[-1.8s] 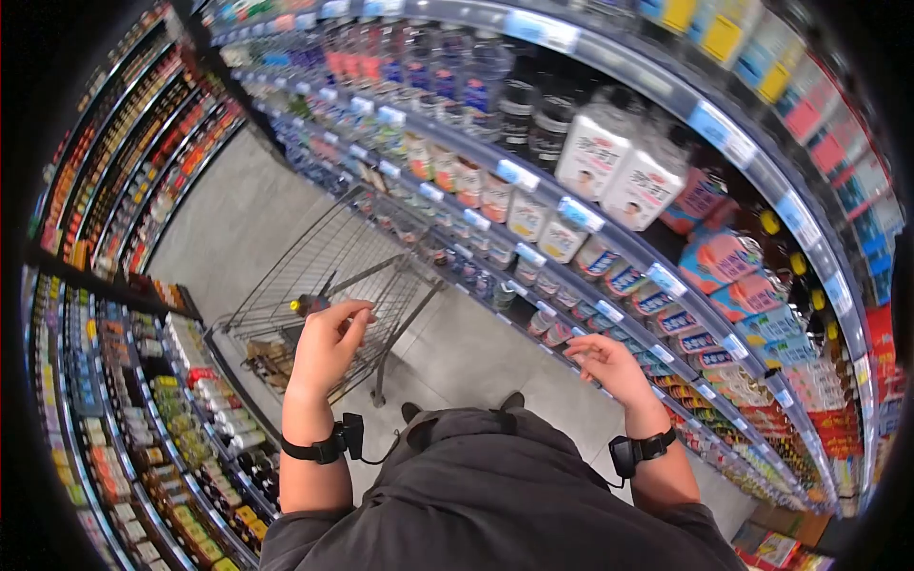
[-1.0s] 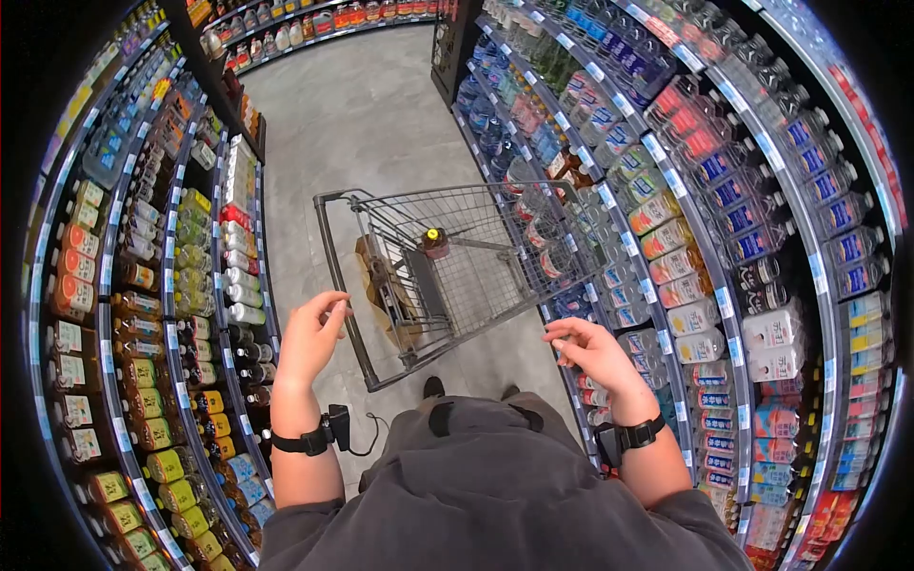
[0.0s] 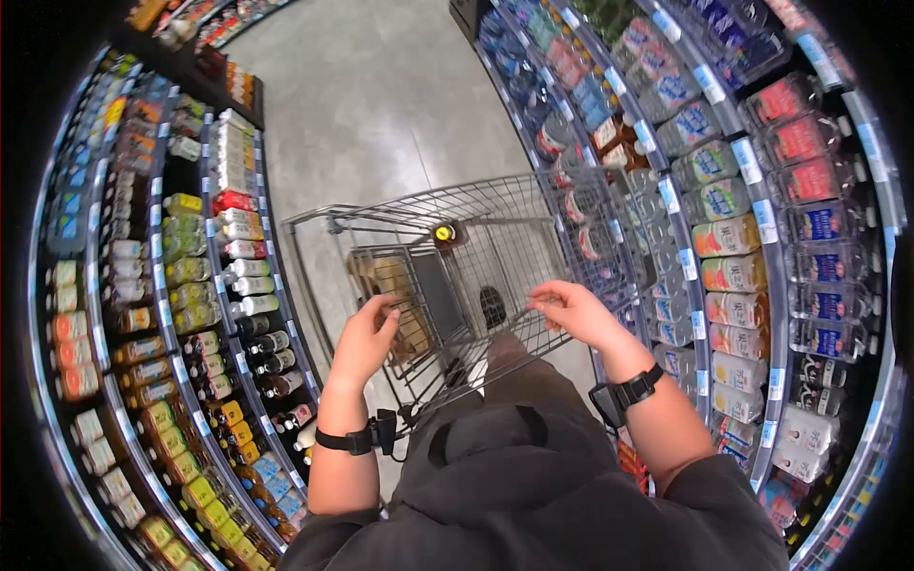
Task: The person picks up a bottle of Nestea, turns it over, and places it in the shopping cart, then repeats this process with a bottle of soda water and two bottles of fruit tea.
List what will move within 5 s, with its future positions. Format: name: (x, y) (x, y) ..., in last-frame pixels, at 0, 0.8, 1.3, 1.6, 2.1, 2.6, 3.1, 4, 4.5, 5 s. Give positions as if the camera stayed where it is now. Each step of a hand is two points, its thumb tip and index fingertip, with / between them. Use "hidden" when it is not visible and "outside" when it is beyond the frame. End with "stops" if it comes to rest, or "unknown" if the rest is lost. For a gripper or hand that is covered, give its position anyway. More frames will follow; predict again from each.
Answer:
Nestea bottle with yellow cap and pink label: (447, 236) (450, 235) (453, 236) (468, 243) (472, 282) (484, 367) (586, 471) (718, 540) (728, 538) (768, 510)
left hand: (396, 316)/(394, 302) (454, 232)/(438, 237) (453, 235)/(440, 242) (466, 239)/(451, 241) (460, 274)/(442, 259) (461, 423)/(438, 359) (552, 543)/(577, 463) (725, 566)/(755, 543) (750, 559)/(764, 547) (782, 537)/(794, 532)
right hand: (535, 306)/(530, 298) (469, 247)/(467, 231) (465, 257)/(469, 233) (481, 263)/(487, 229) (493, 292)/(491, 253) (485, 418)/(492, 377) (578, 526)/(572, 487) (705, 569)/(719, 548) (717, 562)/(733, 545) (750, 537)/(775, 516)

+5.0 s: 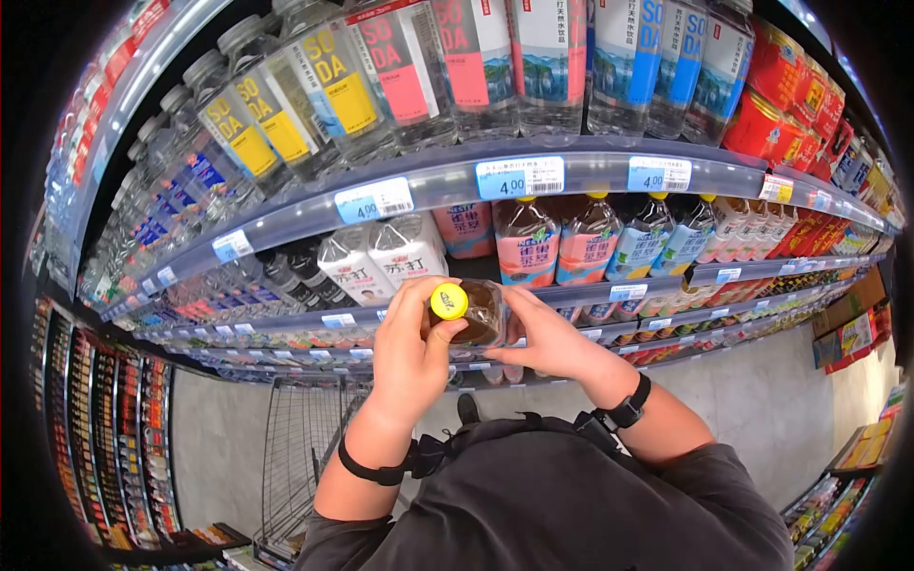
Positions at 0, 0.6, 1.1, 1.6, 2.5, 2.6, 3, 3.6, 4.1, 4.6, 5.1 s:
Nestea bottle with yellow cap and pink label: (473, 314) (465, 257) (468, 259) (470, 257) (463, 250) stops
gray wire shopping cart: (314, 457) (314, 457) (314, 457) (314, 457) (314, 457) (320, 468) (328, 460) (330, 460) (345, 457) (376, 459) (414, 467)
left hand: (455, 315)/(447, 283) (455, 252)/(440, 227) (454, 229)/(438, 216) (459, 218)/(447, 205) (359, 512)/(347, 505) (362, 522)/(349, 515) (366, 538)/(352, 532) (376, 540)/(357, 528) (402, 549)/(380, 536) (426, 548)/(426, 541) (494, 562)/(491, 551)
right hand: (493, 362)/(490, 292) (513, 351)/(497, 280) unknown

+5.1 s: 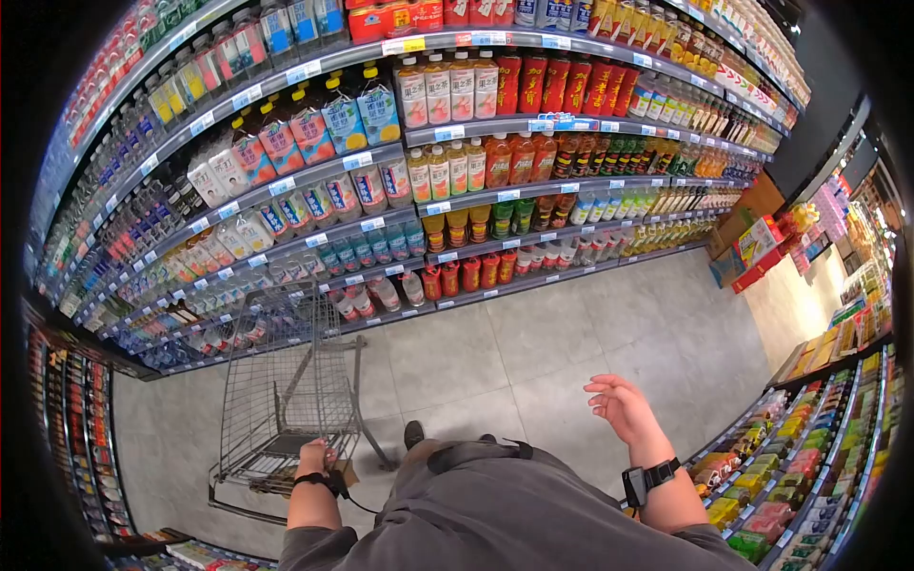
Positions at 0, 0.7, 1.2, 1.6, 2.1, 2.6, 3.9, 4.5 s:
gray wire shopping cart: (288, 400) (315, 390) (314, 395) (311, 395) (321, 393) (336, 384) (366, 379) (358, 390)
left hand: (324, 445)/(324, 438) (359, 433)/(351, 414) (371, 427)/(360, 409) (377, 425)/(368, 407) (398, 412)/(385, 394) (411, 400)/(397, 382) (453, 394)/(430, 366) (443, 400)/(423, 371)
right hand: (606, 391)/(595, 380) (621, 395)/(610, 384) (620, 393)/(609, 381) (616, 393)/(605, 383) (605, 379)/(593, 370) (639, 385)/(627, 376) (648, 268)/(637, 265) (632, 257)/(619, 255)

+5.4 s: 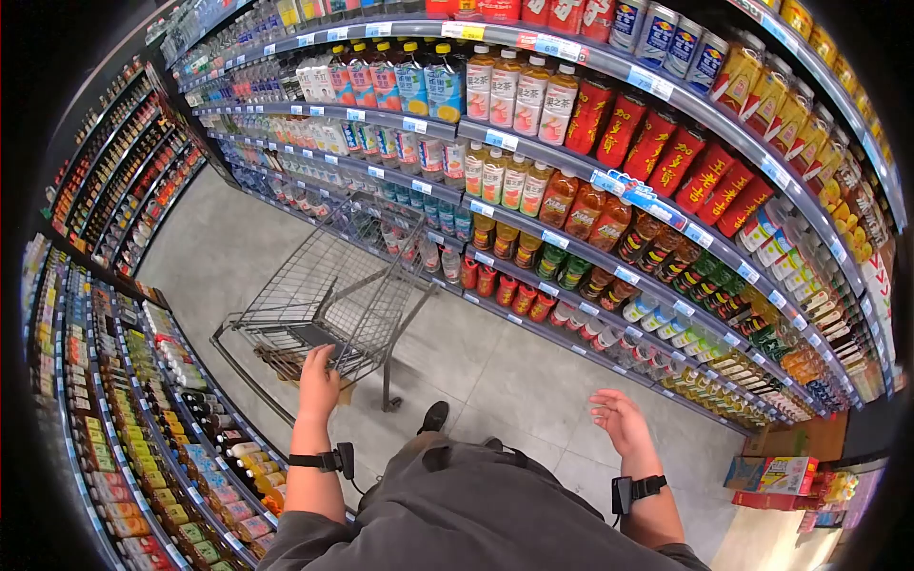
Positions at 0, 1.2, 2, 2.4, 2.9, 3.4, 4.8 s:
peach fruit tea bottle with white cap: (478, 86) (478, 86) (474, 76) (474, 90) (452, 186) (398, 230) (330, 337)
left hand: (328, 371)/(331, 347) (450, 85)/(456, 66) (477, 71)/(475, 58) (476, 83)/(472, 61) (457, 145)/(442, 132) (361, 208)/(347, 210) (322, 328)/(319, 328)
right hand: (609, 403)/(599, 392) (524, 139)/(519, 122) (488, 90)/(487, 63) (489, 107)/(487, 74) (477, 218)/(460, 209) (441, 232)/(426, 228) (332, 329)/(339, 339)

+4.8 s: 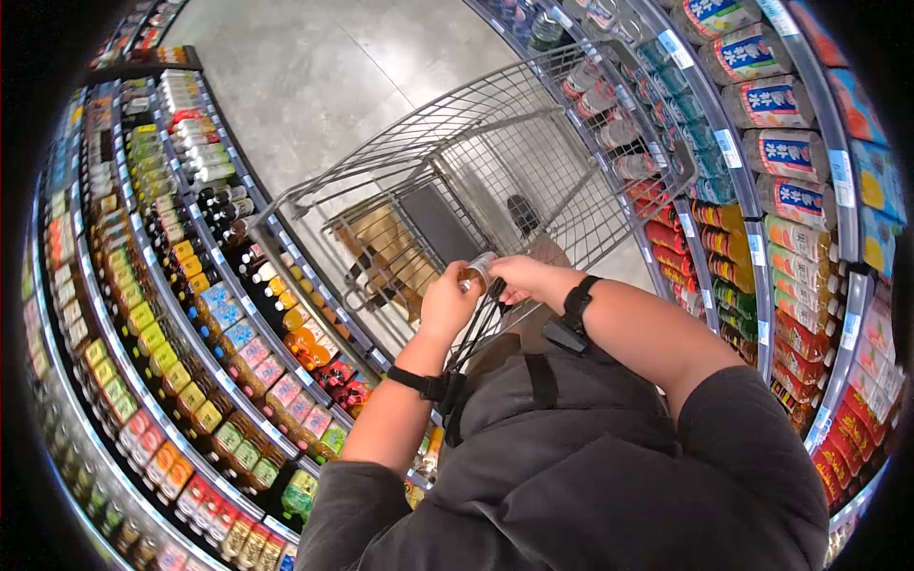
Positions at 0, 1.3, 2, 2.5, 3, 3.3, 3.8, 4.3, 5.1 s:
peach fruit tea bottle with white cap: (476, 274) (501, 250) (501, 277) (501, 277) hidden hidden hidden hidden hidden
peach fruit tea bottle with white cap: (893, 346) (893, 346) (893, 346) (893, 346) (893, 346) (893, 346) (893, 346) (893, 346) (875, 393)
left hand: (477, 283)/(467, 266) (489, 256)/(480, 245) (391, 355)/(393, 334) (550, 379)/(560, 353) (781, 403)/(793, 385) (810, 396)/(823, 381) unknown
right hand: (486, 270)/(484, 269) (506, 234)/(505, 241) (646, 330)/(642, 330) (723, 412)/(709, 419) (766, 457)/(766, 448) (800, 464)/(803, 454) (852, 452)/(878, 426) unknown

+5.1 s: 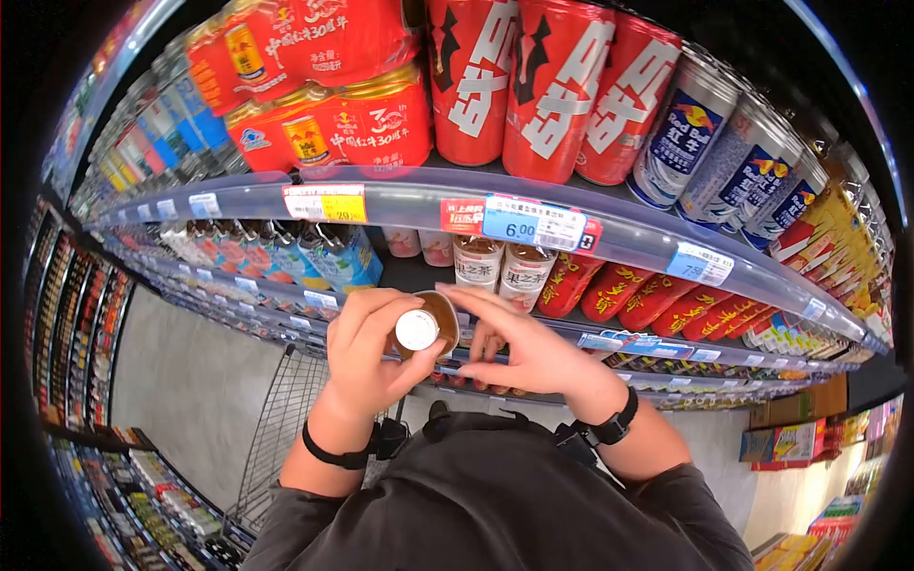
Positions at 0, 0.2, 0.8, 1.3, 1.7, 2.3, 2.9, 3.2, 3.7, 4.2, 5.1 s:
peach fruit tea bottle with white cap: (427, 324) (434, 381) (436, 469) (335, 534) outside (282, 550) (327, 500) (340, 490) stops
left hand: (435, 338)/(418, 302) (441, 388)/(415, 358) (386, 487)/(377, 477) (292, 569)/(288, 568) outside (252, 567)/(248, 563) (319, 504)/(317, 503) (337, 497)/(335, 499) (343, 490)/(341, 492) (310, 504)/(309, 500) outside/(277, 562)
right hand: (468, 371)/(446, 296) (476, 420)/(452, 364) (496, 497)/(466, 464) (360, 520)/(355, 505) (288, 557)/(300, 558) (285, 528)/(297, 535) (329, 501)/(334, 495) (336, 499)/(345, 494) (340, 493)/(348, 491) (325, 472)/(334, 469) (410, 492)/(402, 489)

